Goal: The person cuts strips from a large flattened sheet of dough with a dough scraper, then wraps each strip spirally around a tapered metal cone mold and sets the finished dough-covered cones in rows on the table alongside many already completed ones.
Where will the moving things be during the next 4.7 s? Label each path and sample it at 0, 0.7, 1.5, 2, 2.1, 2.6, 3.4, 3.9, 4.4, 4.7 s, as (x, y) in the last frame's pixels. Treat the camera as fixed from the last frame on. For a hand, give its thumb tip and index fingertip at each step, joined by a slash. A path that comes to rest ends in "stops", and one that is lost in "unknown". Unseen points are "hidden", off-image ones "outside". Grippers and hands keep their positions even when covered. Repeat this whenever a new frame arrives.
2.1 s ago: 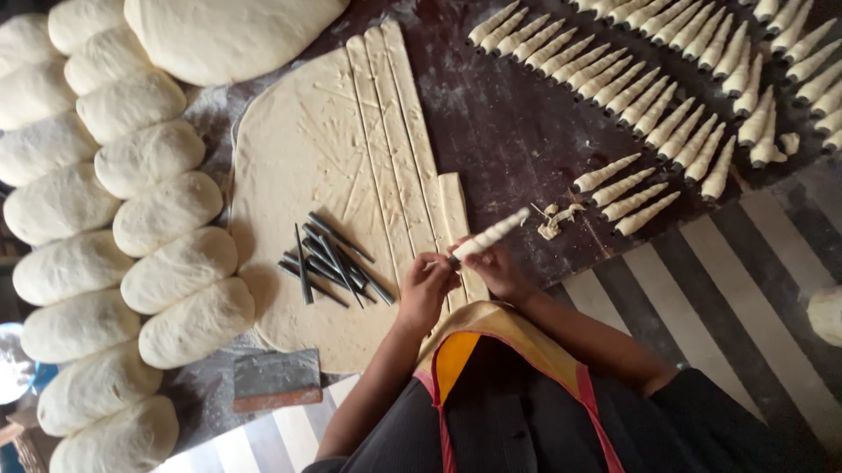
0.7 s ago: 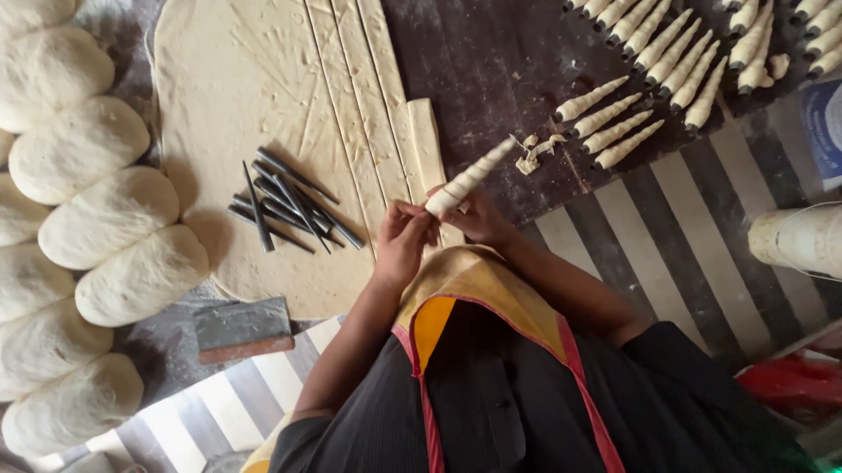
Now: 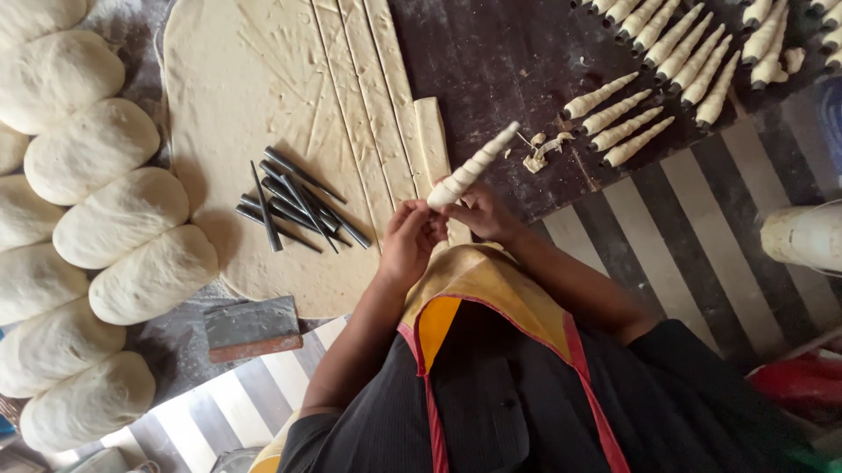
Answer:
tapered metal cone mold wrapped in dough: (471, 168) (453, 163) (586, 113) (611, 75) (614, 78) (581, 53) stops
tapered metal cone mold: (308, 210) (308, 210) (308, 210) (308, 210) (308, 210) (308, 210) (241, 163) (328, 158) (379, 125) (400, 132)
long strip of dough: (430, 142) (420, 139) (417, 146) (417, 146) (417, 146) (417, 146) (431, 141) (433, 129) (441, 125) (443, 127)
left hand: (424, 212)/(422, 207) (431, 201)/(424, 182) (532, 162)/(521, 137) (566, 100)/(563, 90) (554, 112)/(555, 96) (350, 198)/(337, 188) (250, 168)/(221, 149) (329, 181)/(329, 171) (389, 160)/(389, 146) (398, 172)/(401, 155)
right hand: (441, 211)/(431, 193) (422, 221)/(423, 213) (504, 181)/(496, 174) (567, 166)/(560, 162) (569, 167)/(561, 163) (454, 192)/(445, 174) (455, 134)/(451, 132) (458, 142)/(451, 123) (478, 73)/(458, 82) (479, 97)/(472, 91)

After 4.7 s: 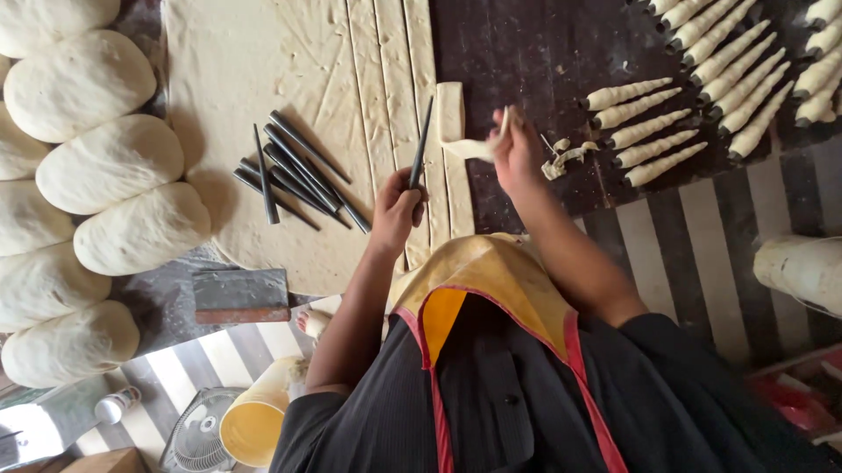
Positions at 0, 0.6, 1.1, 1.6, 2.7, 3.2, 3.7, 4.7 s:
tapered metal cone mold: (421, 147) (442, 171) (435, 152) (450, 188) (450, 193) (458, 183) (471, 163) (484, 151)
long strip of dough: (463, 142) (465, 178) (458, 173) (459, 167) (465, 152) (461, 140) (460, 132) (455, 131)
left hand: (415, 192)/(420, 174) (443, 195)/(433, 184) (439, 188)/(433, 176) (431, 211)/(427, 203) (428, 219)/(438, 210) (439, 215)/(448, 206) (442, 202)/(449, 195) (429, 176)/(435, 174)
right hand: (507, 120)/(500, 112) (481, 174)/(473, 158) (458, 192)/(450, 190) (472, 182)/(462, 171) (476, 166)/(462, 161) (471, 171)/(454, 153) (469, 164)/(456, 149) (472, 163)/(462, 149)

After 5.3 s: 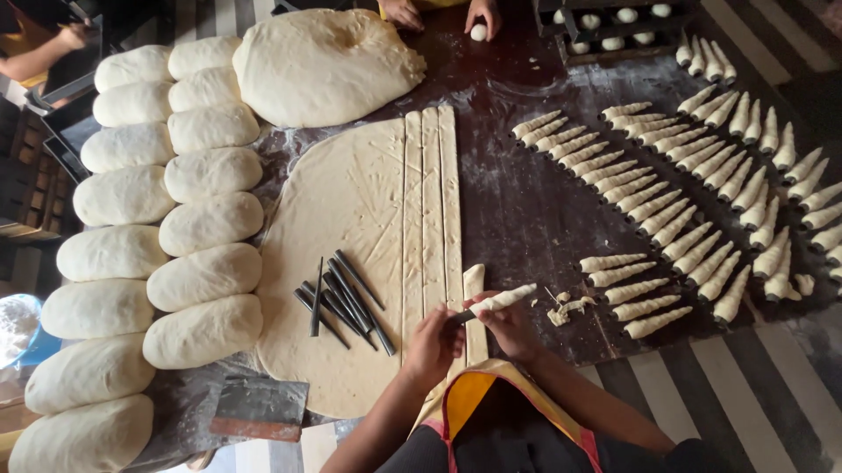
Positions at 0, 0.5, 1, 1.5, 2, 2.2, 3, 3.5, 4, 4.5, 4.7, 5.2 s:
tapered metal cone mold: (493, 304) (501, 306) (502, 320) (501, 318) (500, 313) (496, 313) (494, 305) (457, 298) (467, 290) (585, 271) (615, 264) (623, 252)
long strip of dough: (474, 286) (477, 289) (474, 298) (470, 307) (469, 307) (467, 307) (470, 310) (469, 314) (468, 321) (482, 305) stops
left hand: (445, 310)/(452, 315) (450, 321)/(456, 326) (450, 332)/(452, 332) (452, 333)/(454, 334) (454, 334)/(457, 329) (457, 337)/(455, 333) (457, 338)/(451, 335) (464, 332)/(455, 325) (452, 311)/(445, 299) (555, 296)/(548, 279) (580, 283)/(579, 271) (550, 285)/(551, 270)
right hand: (479, 310)/(473, 298) (479, 322)/(475, 311) (476, 337)/(474, 319) (471, 339)/(471, 319) (472, 337)/(469, 320) (470, 339)/(466, 322) (471, 339)/(467, 328) (456, 354)/(456, 338) (465, 335)/(465, 312) (536, 318)/(531, 311) (575, 315)/(581, 297) (574, 318)/(569, 312)

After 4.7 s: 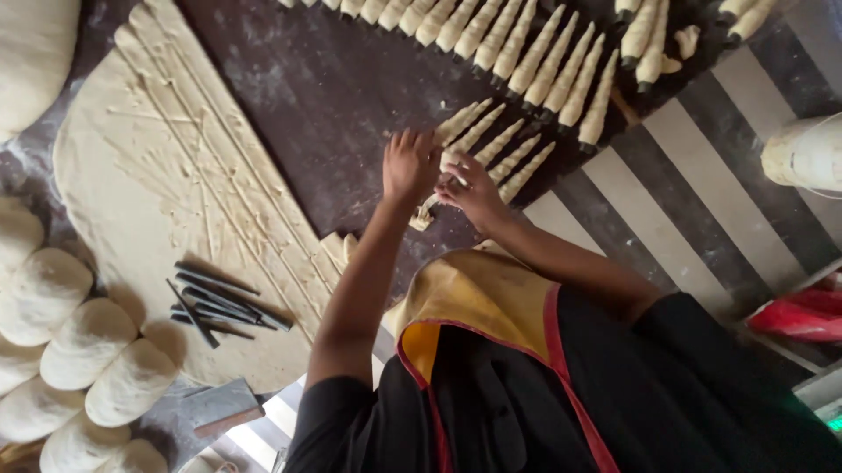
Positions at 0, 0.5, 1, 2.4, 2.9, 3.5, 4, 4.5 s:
tapered metal cone mold: (454, 124) (462, 102) stops
tapered metal cone mold: (192, 315) (192, 315) (192, 315) (356, 249) (365, 272) (360, 251) (366, 239) (374, 230)
long strip of dough: (339, 252) (339, 252) (339, 255) (358, 261) (360, 271) (361, 275) (372, 275) (381, 290)
left hand: (436, 150)/(429, 132) (407, 168)/(399, 149) (296, 312)/(294, 308) (333, 297)/(330, 284) (349, 298)/(361, 290) (345, 297)/(350, 281) (355, 288)/(359, 274) (359, 278)/(356, 272)
right hand: (447, 188)/(448, 157) (448, 187)/(443, 181) (362, 238)/(348, 229) (366, 242)/(358, 239) (360, 239)/(349, 225) (361, 236)/(347, 230) (366, 236)/(353, 229) (365, 248)/(352, 241)

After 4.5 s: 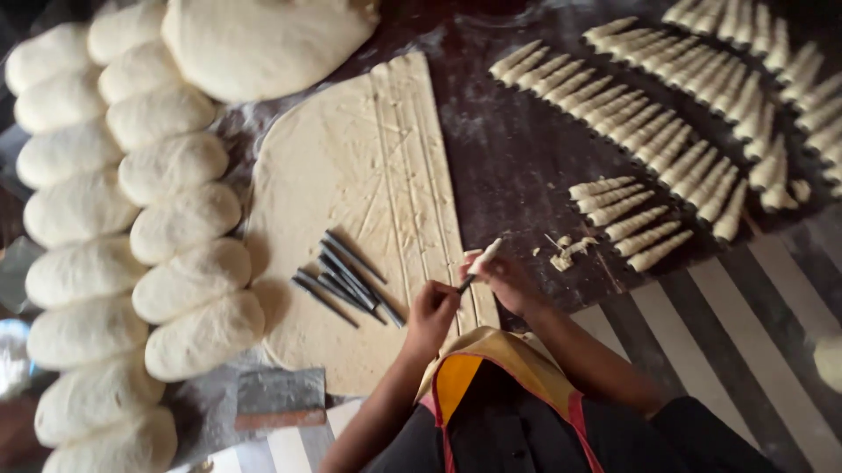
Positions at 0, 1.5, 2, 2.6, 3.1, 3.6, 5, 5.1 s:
tapered metal cone mold: (476, 268) (493, 284) (492, 283) (501, 281) (506, 279) (510, 277) (511, 271) (510, 265)
long strip of dough: (484, 300) (488, 318) stops
left hand: (456, 294)/(453, 290) (440, 284)/(451, 289) (443, 289)/(449, 283) (445, 288)/(449, 285) (449, 289)/(452, 287) (450, 289)/(452, 289) (459, 292)/(457, 288) (459, 292)/(459, 289)
right hand: (479, 265)/(466, 259) (479, 290)/(475, 276) (478, 287)/(473, 271) (478, 289)/(473, 269) (476, 291)/(470, 273) (472, 293)/(467, 274) (472, 294)/(464, 280) (471, 293)/(464, 281)

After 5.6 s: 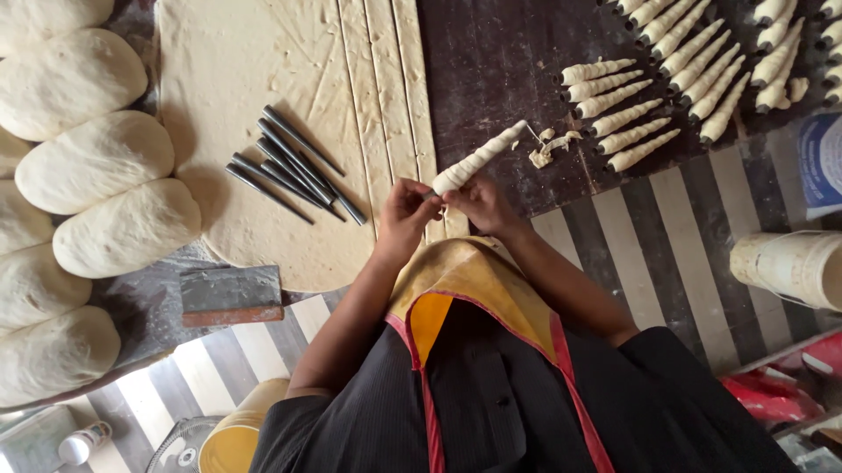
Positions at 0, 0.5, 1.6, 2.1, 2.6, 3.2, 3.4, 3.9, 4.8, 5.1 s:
tapered metal cone mold: (478, 159) (446, 185) (550, 105) (575, 61) (575, 61) (575, 61) (575, 61) (575, 61) hidden hidden
tapered metal cone mold: (267, 193) (267, 193) (267, 193) (267, 193) (267, 193) (267, 193) (267, 193) (244, 193) (427, 180) (431, 192)
long strip of dough: (455, 223) (439, 234) (415, 198) (415, 198) (415, 198) (429, 202) (441, 191) (465, 229) (454, 211) (449, 221)
left hand: (434, 199)/(425, 192) (426, 196)/(418, 187) (552, 107)/(557, 90) (595, 3)/(587, 3) unknown
right hand: (446, 195)/(442, 187) (429, 216)/(425, 207) (545, 176)/(540, 161) (538, 138)/(533, 139) (504, 186)/(499, 181) (425, 191)/(422, 179) (427, 174)/(429, 170) (455, 201)/(444, 205) (453, 176)/(444, 174) (459, 179)/(450, 177)

